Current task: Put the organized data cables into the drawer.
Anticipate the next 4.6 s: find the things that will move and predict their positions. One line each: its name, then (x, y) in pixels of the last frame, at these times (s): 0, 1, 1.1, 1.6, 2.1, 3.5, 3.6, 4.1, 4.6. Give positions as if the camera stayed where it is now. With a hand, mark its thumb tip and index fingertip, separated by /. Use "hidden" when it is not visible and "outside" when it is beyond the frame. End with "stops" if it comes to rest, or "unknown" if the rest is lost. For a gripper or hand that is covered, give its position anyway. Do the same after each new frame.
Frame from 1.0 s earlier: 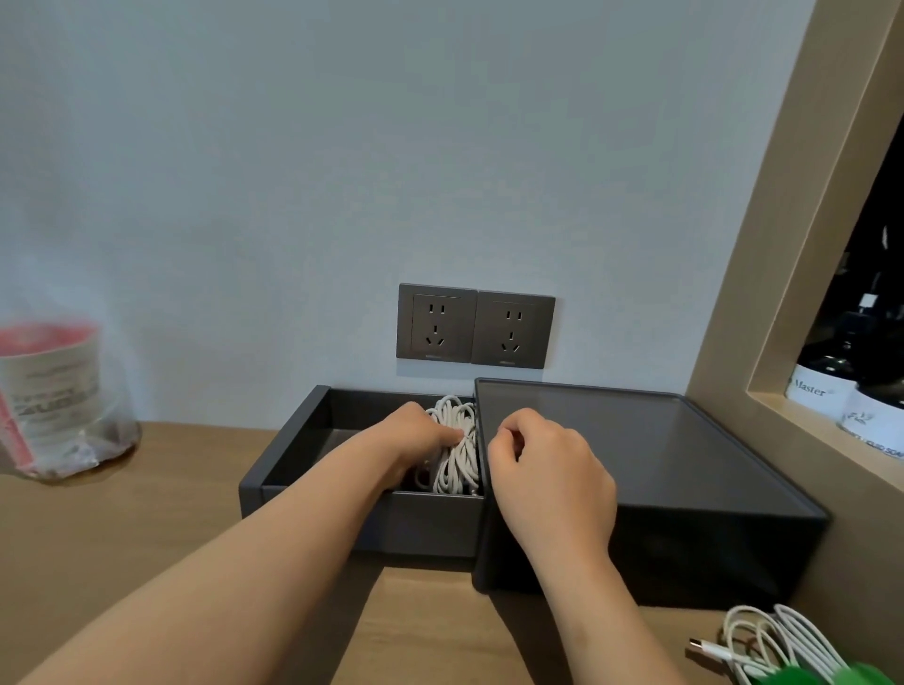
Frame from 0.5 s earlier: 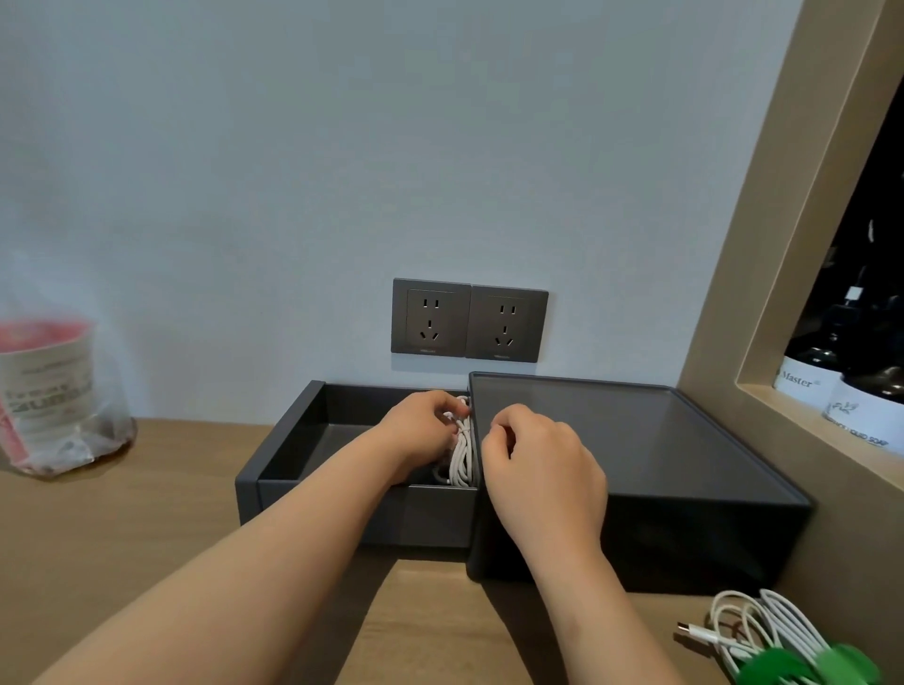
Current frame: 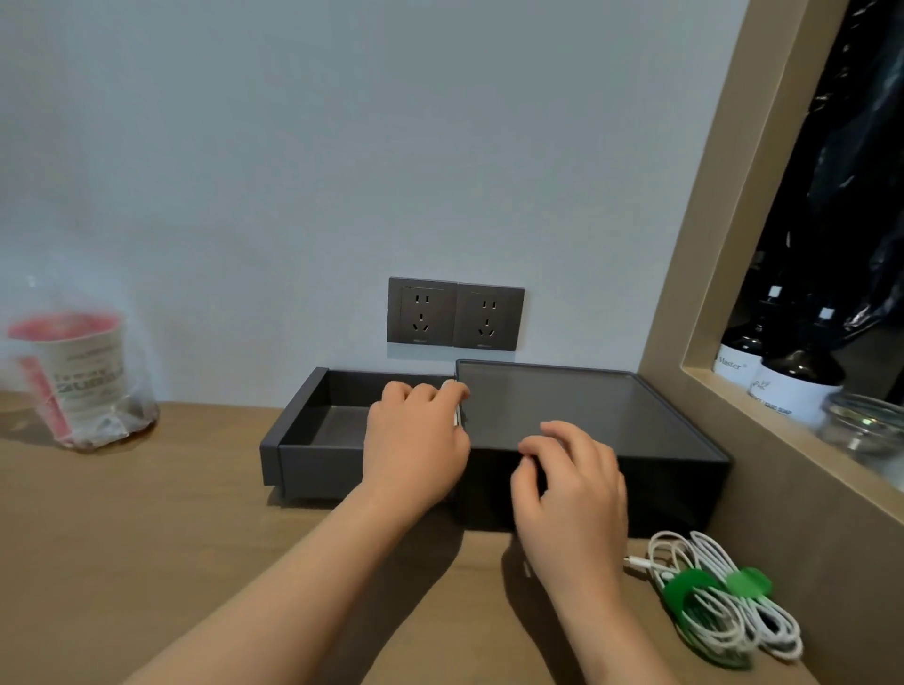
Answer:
dark gray drawer: (359, 431) (359, 431) (359, 431) (359, 431) (359, 431) (359, 431) (359, 431) (359, 431) (376, 440)
white cable with dark green strap: (695, 600) (573, 613) (581, 619) (581, 628) (434, 503) (368, 425) (372, 424) (393, 421) (393, 421)
white cable with light green strap: (749, 590) (749, 590) (727, 587) (622, 569) (500, 521) (387, 428) (383, 426) (425, 425) (425, 425)
left hand: (462, 407)/(467, 369) (470, 574)/(488, 556) (477, 572)/(497, 551) (566, 616)/(588, 546) (446, 524)/(422, 487) (344, 406)/(357, 404) (348, 401)/(360, 399) (318, 397)/(341, 385) (287, 420)/(312, 392)
right hand: (528, 460)/(518, 453) (609, 546)/(584, 525) (674, 562)/(653, 535) (612, 583)/(598, 552) (498, 526)/(481, 521) (399, 415)/(392, 396) (396, 414)/(396, 403) (397, 401)/(403, 398) (465, 408)/(457, 398)

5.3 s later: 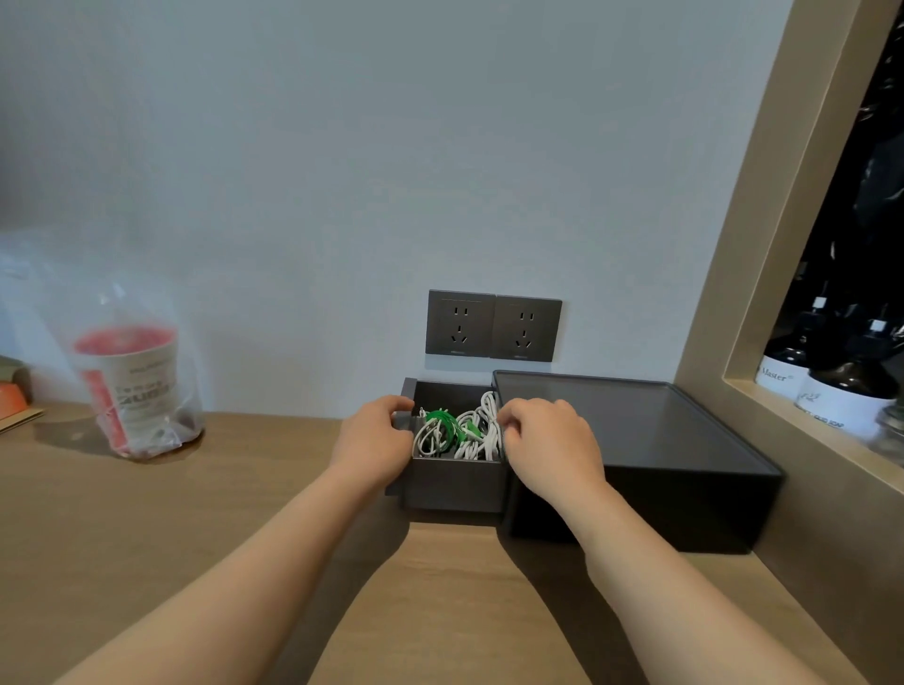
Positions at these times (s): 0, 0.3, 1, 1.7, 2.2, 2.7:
dark gray drawer: (463, 452) (459, 451) (457, 452) (459, 450) (502, 456) (504, 455)
left hand: (401, 429)/(413, 398) (401, 421)/(393, 397) (405, 419)/(409, 391) (432, 423)/(433, 413) (499, 439)/(499, 411) (494, 448)/(509, 411)
right hand: (510, 414)/(494, 407) (499, 436)/(493, 411) (495, 408)/(480, 383) (505, 396)/(495, 384) (535, 411)/(529, 382) (535, 410)/(527, 389)

